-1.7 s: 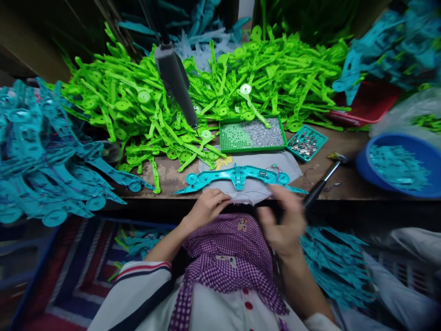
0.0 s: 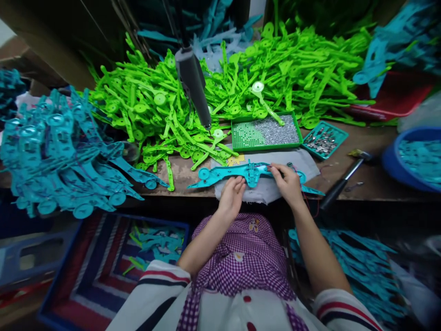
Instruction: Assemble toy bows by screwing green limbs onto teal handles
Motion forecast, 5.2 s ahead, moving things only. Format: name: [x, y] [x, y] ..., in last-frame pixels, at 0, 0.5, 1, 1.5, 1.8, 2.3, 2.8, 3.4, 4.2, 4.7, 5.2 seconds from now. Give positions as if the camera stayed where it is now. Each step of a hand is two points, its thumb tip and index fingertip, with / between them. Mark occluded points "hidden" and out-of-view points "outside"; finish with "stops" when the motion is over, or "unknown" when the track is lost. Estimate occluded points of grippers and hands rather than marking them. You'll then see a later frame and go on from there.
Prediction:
left hand: [240, 179]/[236, 179] [252, 171]/[249, 175] [251, 171]/[251, 175] [254, 174]/[252, 175] [256, 175]/[253, 174] [256, 176]/[250, 181] [256, 177]/[247, 183] [243, 179]/[244, 178] [239, 174]/[239, 175] [236, 174]/[235, 175] [236, 174]/[235, 175]
right hand: [272, 169]/[268, 169] [283, 180]/[283, 187] [271, 179]/[270, 187] [270, 180]/[269, 188] [272, 179]/[271, 188] [270, 177]/[269, 181] [269, 172]/[267, 174] [260, 173]/[259, 176] [269, 174]/[263, 173] [265, 166]/[258, 162] [272, 181]/[267, 179]

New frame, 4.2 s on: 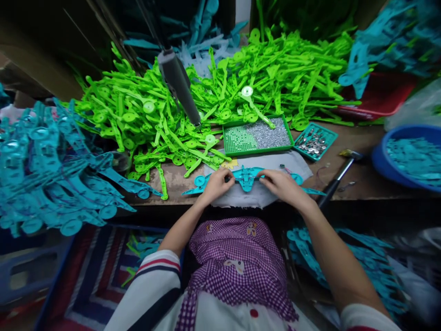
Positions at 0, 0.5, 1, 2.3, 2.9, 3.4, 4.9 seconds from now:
teal toy bow handle: [246, 177] [247, 178] [247, 179] [248, 179] [247, 179] [246, 179] [230, 180]
left hand: [233, 180]/[233, 181] [230, 180]/[229, 182] [230, 180]/[229, 181] [239, 174]/[239, 176] [238, 176]/[239, 175] [216, 170]/[216, 171] [179, 170]/[176, 169]
right hand: [262, 179]/[257, 178] [258, 171]/[251, 167] [265, 186]/[261, 184] [258, 186]/[250, 184] [258, 186]/[250, 184] [260, 187]/[250, 182] [256, 186]/[262, 168]

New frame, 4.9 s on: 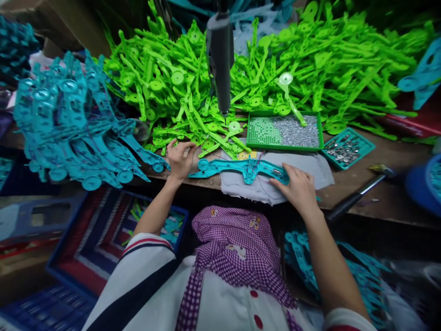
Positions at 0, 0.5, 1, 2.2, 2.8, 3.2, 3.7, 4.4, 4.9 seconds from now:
teal toy bow handle: [249, 169] [245, 172] [245, 172] [254, 166] [254, 172] [241, 173] stops
green bow limb with round end: hidden hidden hidden hidden hidden hidden [211, 150] [186, 161] [182, 169]
left hand: [198, 148]/[194, 147] [189, 146]/[185, 149] [199, 137]/[198, 138] [192, 165]/[199, 160] [193, 165]/[198, 165] [197, 157]/[198, 154] [206, 143]/[201, 145] [195, 171]/[189, 172] [197, 180]/[194, 182]
right hand: [270, 181]/[280, 165] [285, 170]/[287, 162] [327, 165]/[330, 167] [252, 172]/[257, 155] [253, 178]/[258, 162] [224, 158]/[223, 153] [216, 174]/[217, 174] [206, 157]/[207, 158] [264, 133]/[273, 127]

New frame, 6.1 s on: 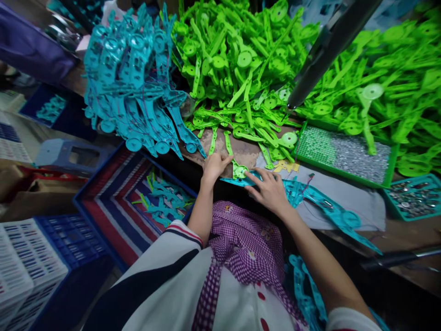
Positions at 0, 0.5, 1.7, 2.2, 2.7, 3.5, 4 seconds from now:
teal toy bow handle: [295, 190] [316, 189] [294, 183] stops
green bow limb with round end: [231, 155] [234, 146] stops
green bow limb with round end: hidden hidden [399, 143] [377, 162] hidden hidden hidden
left hand: [233, 157]/[226, 164] [255, 170]/[257, 155] [317, 153]/[314, 124] [343, 135]/[332, 128] [317, 117]/[311, 112] [321, 168]/[321, 166] [319, 184]/[320, 183]
right hand: [248, 187]/[246, 173] [269, 178]/[265, 159] [422, 185]/[402, 193] [413, 184]/[399, 189] outside outside/[435, 132] outside

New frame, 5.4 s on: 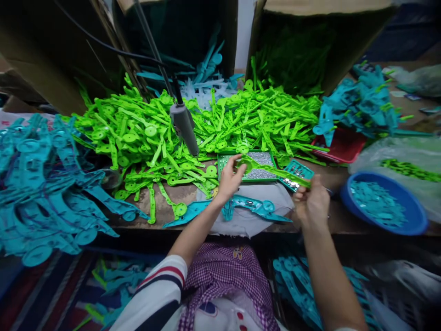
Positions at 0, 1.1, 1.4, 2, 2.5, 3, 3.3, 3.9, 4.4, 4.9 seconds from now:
green bow limb with round end: hidden hidden hidden hidden hidden hidden hidden [298, 149] [290, 149] [274, 145]
left hand: [247, 165]/[241, 157] [265, 155]/[278, 153] [264, 150]/[275, 150] [257, 142]/[272, 140] [251, 130]/[256, 129] [236, 118]/[240, 113] [231, 119]/[234, 114] [226, 123]/[229, 118] [223, 129]/[228, 125] [231, 135]/[237, 125]
right hand: [321, 171]/[310, 183] [304, 161]/[303, 158] [298, 159]/[299, 155] [290, 133]/[292, 129] [293, 137]/[299, 132] [306, 150]/[304, 148] [292, 148]/[292, 143] [302, 152]/[300, 146] [299, 153]/[297, 148] [287, 144]/[283, 137]

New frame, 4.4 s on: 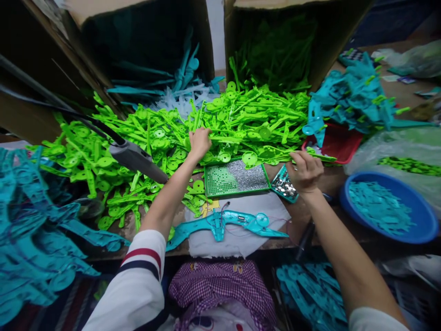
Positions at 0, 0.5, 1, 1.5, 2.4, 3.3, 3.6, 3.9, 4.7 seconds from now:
green bow limb with round end: [279, 155] [263, 152] [260, 168] [291, 261] [320, 266] [290, 218] [276, 209] [292, 235] [269, 208]
left hand: [206, 140]/[212, 134] [214, 146]/[221, 134] [233, 177]/[236, 179] [221, 287]/[233, 275] [251, 208]/[246, 209] [246, 224]/[245, 223] [244, 225]/[244, 223] [244, 229]/[237, 232] [240, 234]/[236, 233]
right hand: [288, 160]/[286, 154] [275, 151]/[271, 142] [269, 185]/[269, 170] [276, 263]/[269, 256] [313, 259]/[301, 241] [287, 216]/[287, 218] [283, 213]/[272, 201] [291, 233]/[289, 219] [267, 237]/[264, 219]

